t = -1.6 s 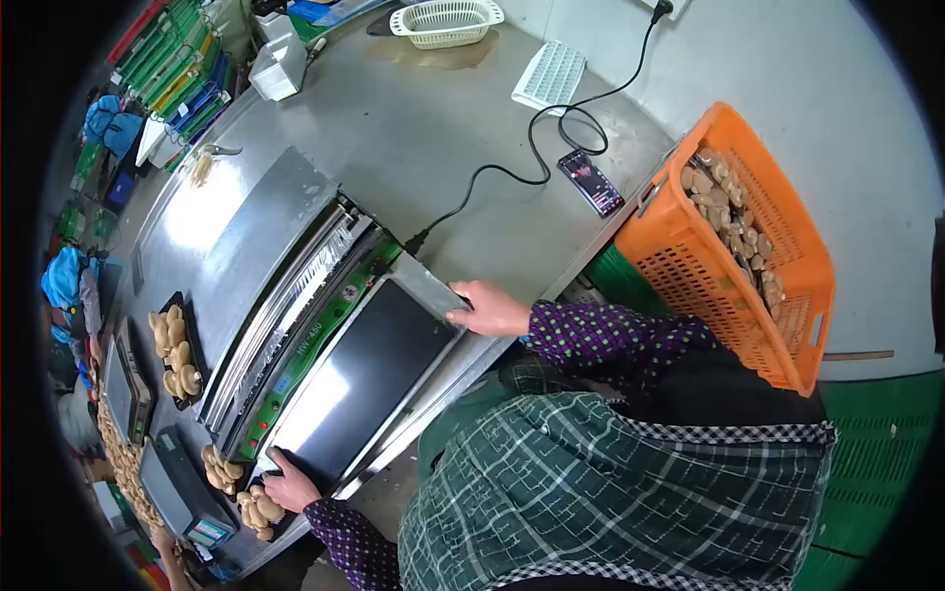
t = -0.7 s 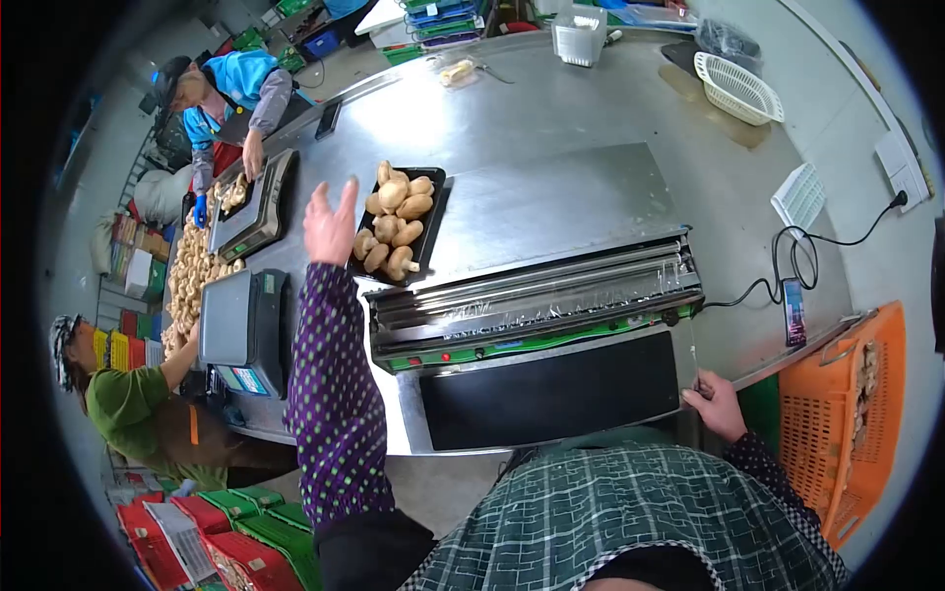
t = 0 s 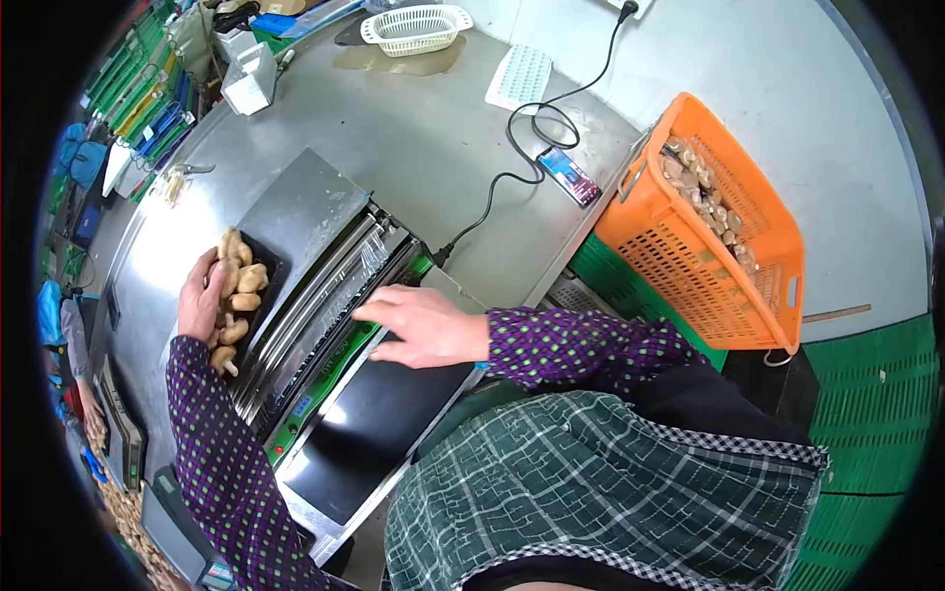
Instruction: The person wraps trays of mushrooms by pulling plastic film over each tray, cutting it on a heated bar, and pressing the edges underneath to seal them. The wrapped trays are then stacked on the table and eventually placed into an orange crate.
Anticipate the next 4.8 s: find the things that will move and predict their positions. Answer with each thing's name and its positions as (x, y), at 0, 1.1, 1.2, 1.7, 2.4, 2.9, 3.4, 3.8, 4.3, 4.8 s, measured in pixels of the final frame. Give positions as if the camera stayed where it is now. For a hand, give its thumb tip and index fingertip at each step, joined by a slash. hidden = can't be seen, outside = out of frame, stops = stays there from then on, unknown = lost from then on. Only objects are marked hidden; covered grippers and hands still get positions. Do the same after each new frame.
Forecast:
black tray of mushrooms: (239, 300) (229, 297) (229, 297) (228, 298) (229, 296) (229, 296) (213, 304) (347, 402) (349, 411) (459, 423)
clear plastic film: (337, 303) (337, 303) (337, 303) (337, 303) (331, 366) (261, 279) (247, 293) (356, 379) (349, 383) (320, 349)
left hand: (216, 267)/(214, 253) (183, 351)/(193, 348) (184, 356)/(195, 347) (188, 346)/(195, 347) (210, 463)/(225, 483) (185, 303)/(186, 301) (169, 344)/(189, 349) (292, 469)/(299, 466) (297, 507)/(308, 519) (424, 416)/(420, 403)
right hand: (382, 353)/(363, 315) (245, 241)/(254, 228) (242, 241)/(238, 230) (247, 240)/(258, 218) (320, 245)/(345, 260) (244, 212)/(252, 212) (218, 214)/(230, 208) (399, 330)/(400, 315) (415, 288)/(421, 303) (477, 435)/(469, 436)

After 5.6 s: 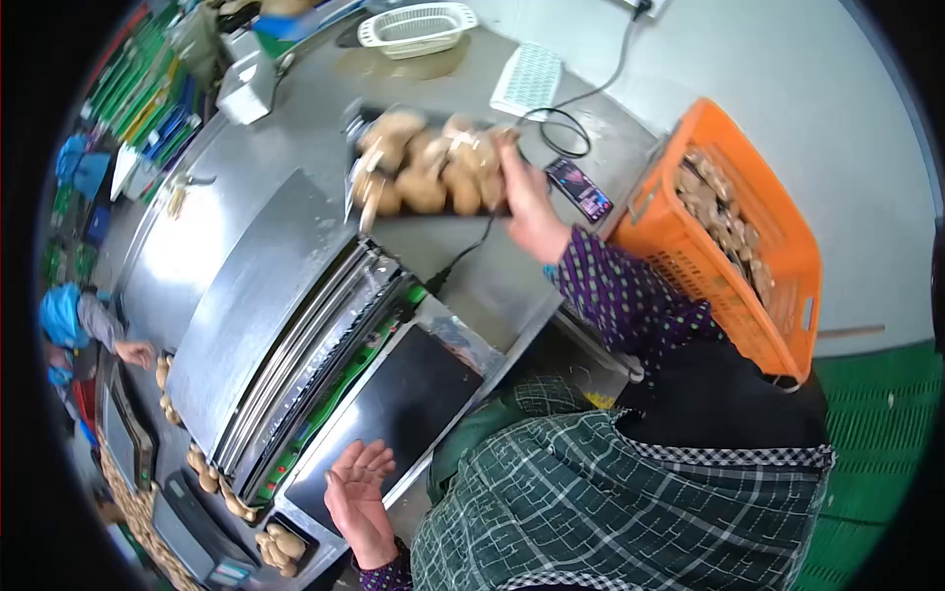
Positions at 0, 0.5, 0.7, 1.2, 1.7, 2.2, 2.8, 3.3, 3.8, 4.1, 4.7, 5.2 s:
black tray of mushrooms: (428, 167) (410, 187) stops
black tray of mushrooms: (167, 390) (167, 390) (167, 390) (175, 378) (148, 356) (235, 319) (241, 311) (241, 311) (252, 400) (351, 426) (435, 466) (493, 510)
clear plastic film: (332, 347) (332, 347) (332, 347) (332, 347) (332, 347) (332, 347) (320, 346) (250, 286) (297, 382) (365, 398) (331, 347) (331, 347)
left hand: (326, 472)/(359, 443) (174, 480)/(181, 473) (165, 432)/(167, 436) (166, 403)/(173, 407) (131, 403)/(139, 395) (198, 364)/(210, 359) (243, 430)/(253, 445) (185, 325)/(188, 318) (199, 449)/(216, 450) (283, 478)/(300, 483) (408, 509)/(411, 507) (479, 517)/(472, 468)
right hand: (494, 152)/(481, 162) (292, 150)/(315, 161) (166, 297)/(173, 296) (172, 341)/(165, 333) (157, 303)/(148, 292) (270, 276)/(250, 258) (333, 278)/(359, 277) (237, 235)/(241, 237) (234, 312)/(227, 301) (395, 361)/(381, 337) (511, 399)/(507, 400) (457, 497)/(446, 500)

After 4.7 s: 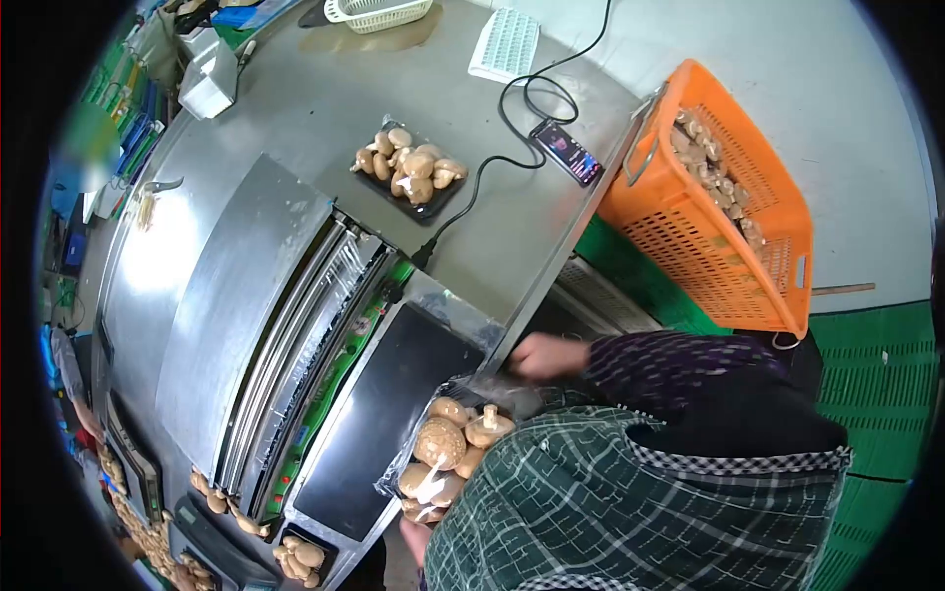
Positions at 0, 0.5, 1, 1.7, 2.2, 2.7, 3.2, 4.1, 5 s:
black tray of mushrooms: (447, 455) (531, 502) (400, 167) (256, 237) stops
black tray of mushrooms: (208, 492) (208, 492) (208, 492) (208, 492) (208, 478) (168, 385) (216, 321) (216, 321) (388, 462)
clear plastic film: (325, 332) (325, 332) (325, 332) (325, 332) (325, 332) (325, 332) (325, 332) (202, 295) (361, 419)
left hand: (425, 503)/(427, 500) (533, 520)/(518, 468) (321, 470)/(354, 436) (213, 528)/(216, 529) (201, 505)/(201, 501) (152, 438)/(157, 424) (184, 427)/(181, 426) (132, 340)/(134, 321) (329, 495)/(334, 497)
right hand: (521, 376)/(516, 378) (487, 491)/(475, 496) (481, 145)/(459, 143) (142, 462)/(148, 447) (199, 469)/(195, 455) (141, 361)/(143, 326) (239, 264)/(268, 242) (174, 203)/(185, 214) (385, 412)/(381, 382)

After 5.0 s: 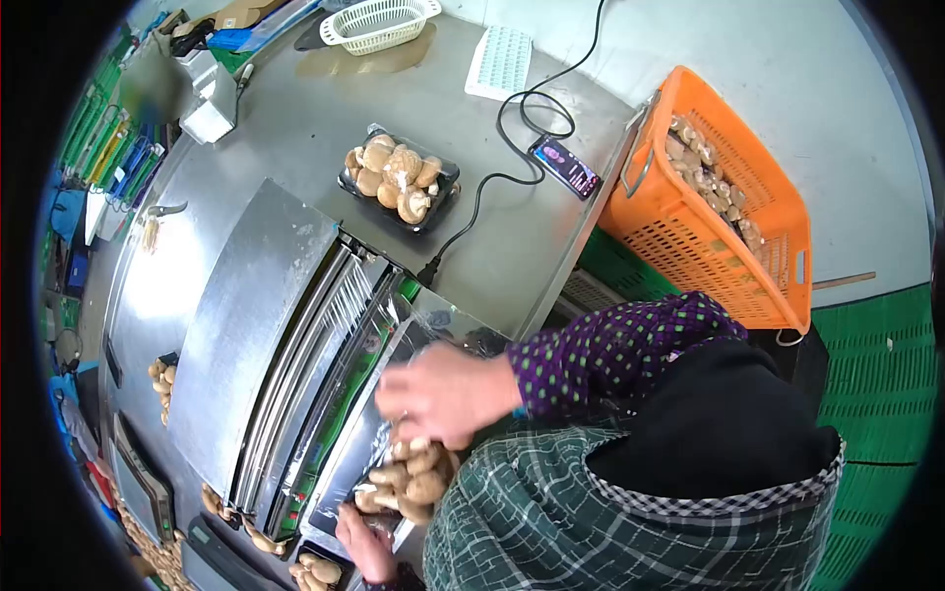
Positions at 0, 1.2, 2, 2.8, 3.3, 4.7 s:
black tray of mushrooms: (406, 476) (513, 477) (388, 150) (361, 210) stops
black tray of mushrooms: (217, 502) (217, 502) (217, 502) (229, 488) (169, 478) (229, 347)
clear plastic film: (376, 436) (328, 370) (328, 370) (328, 370) (328, 370) (222, 317)
left hand: (348, 510)/(354, 512) (501, 524)/(502, 432) (300, 557)/(304, 549) (216, 517)/(213, 510) (176, 526)/(173, 513) (160, 378)/(171, 382)
right hand: (405, 427)/(400, 398) (499, 484)/(490, 499) (426, 144)/(431, 146) (199, 480)/(206, 452) (136, 458)/(139, 430) (198, 261)/(207, 262)

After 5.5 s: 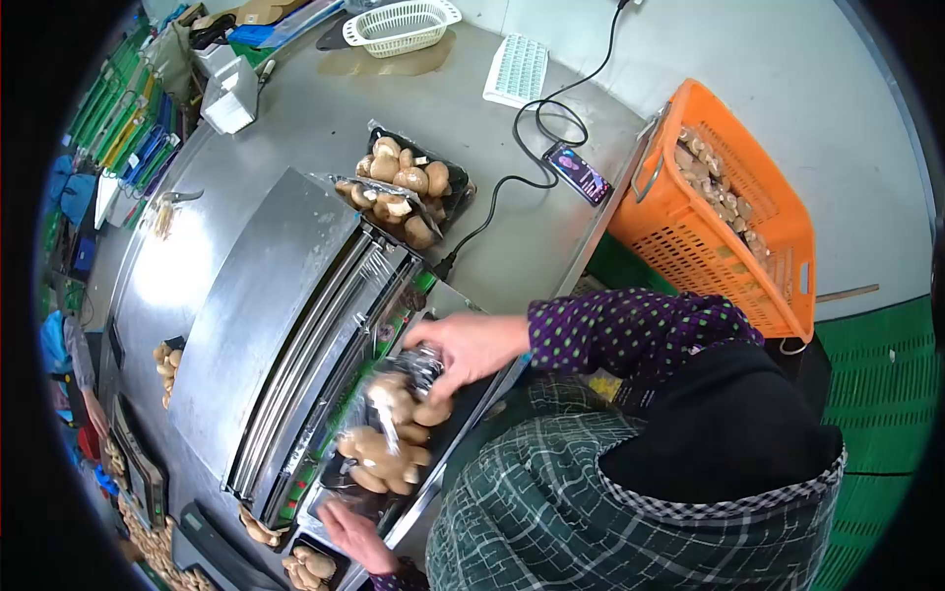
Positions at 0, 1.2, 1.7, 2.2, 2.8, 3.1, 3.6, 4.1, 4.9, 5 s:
black tray of mushrooms: (390, 428) (494, 435) (538, 250) (535, 253) (531, 256) stops
black tray of mushrooms: (168, 369) (168, 369) (168, 369) (168, 369) (142, 355) (200, 340) (238, 332) (238, 332) (380, 481) (397, 462)
clear plastic film: (376, 414) (350, 371) (350, 371) (350, 371) (350, 371) (350, 371) (330, 372) (189, 306) (349, 408) (376, 440)
left hand: (333, 504)/(345, 505) (485, 459)/(480, 425) (259, 451)/(270, 439) (191, 424)/(184, 428) (148, 408)/(135, 398) (188, 397)/(173, 372) (249, 453)/(253, 474) (114, 392)/(124, 390) (323, 525)/(293, 512) (344, 510)/(329, 501)
right hand: (438, 402)/(420, 356) (520, 358)/(499, 363) (546, 217)/(552, 192) (168, 325)/(166, 316) (153, 303)/(153, 300) (222, 288)/(225, 276) (354, 281)/(385, 263) (174, 204)/(182, 217) (369, 420)/(373, 400) (406, 406)/(401, 375)

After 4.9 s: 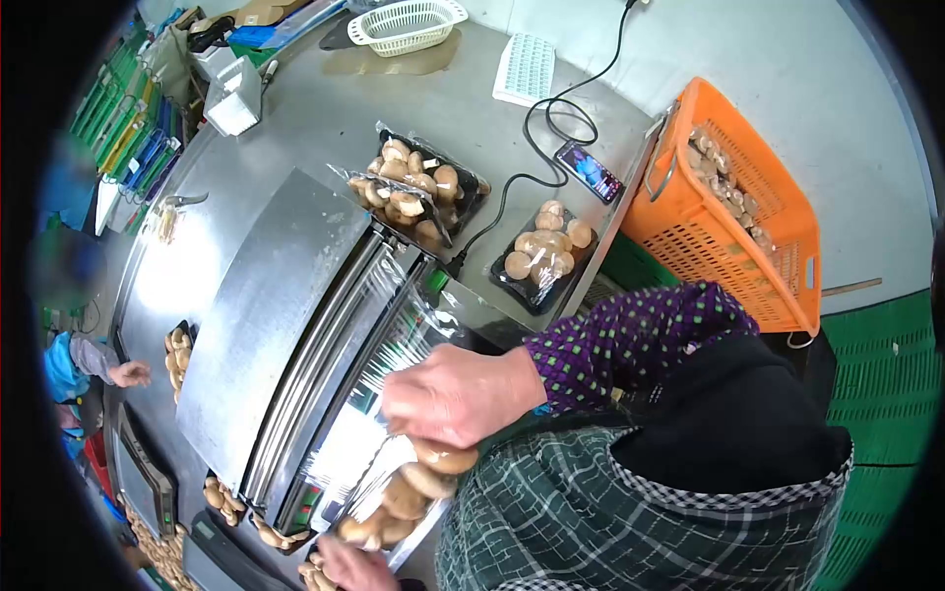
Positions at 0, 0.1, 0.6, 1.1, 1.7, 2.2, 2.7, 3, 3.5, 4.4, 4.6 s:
black tray of mushrooms: (406, 488) (420, 467) (475, 473) (549, 500) (529, 270) hidden hidden hidden hidden (476, 287) hidden
black tray of mushrooms: (223, 499) (223, 499) (223, 499) (223, 499) (223, 499) (223, 499) (223, 499) (231, 489) (168, 486) (239, 340) (239, 340)
clear plastic film: (369, 414) (396, 445) (480, 445) (367, 337) (367, 337) (367, 337) (367, 337) (367, 337) (367, 337) (313, 380) (278, 415)
left hand: (345, 534)/(313, 522) (364, 518)/(349, 508) (402, 541)/(406, 544) (523, 465)/(490, 433) (409, 445)/(425, 416) (276, 580)/(278, 571) (243, 547)/(245, 549) (211, 511)/(213, 513) (160, 521)/(170, 514) (275, 455)/(282, 475) (244, 507)/(264, 524)
right hand: (401, 428)/(405, 407) (434, 412)/(428, 380) (534, 345)/(548, 358) (521, 481)/(502, 491) (543, 225)/(533, 214) (297, 392)/(270, 371) (206, 497)/(213, 485) (219, 476)/(223, 470) (145, 453)/(148, 420) (369, 273)/(399, 257) (366, 276)/(391, 294)

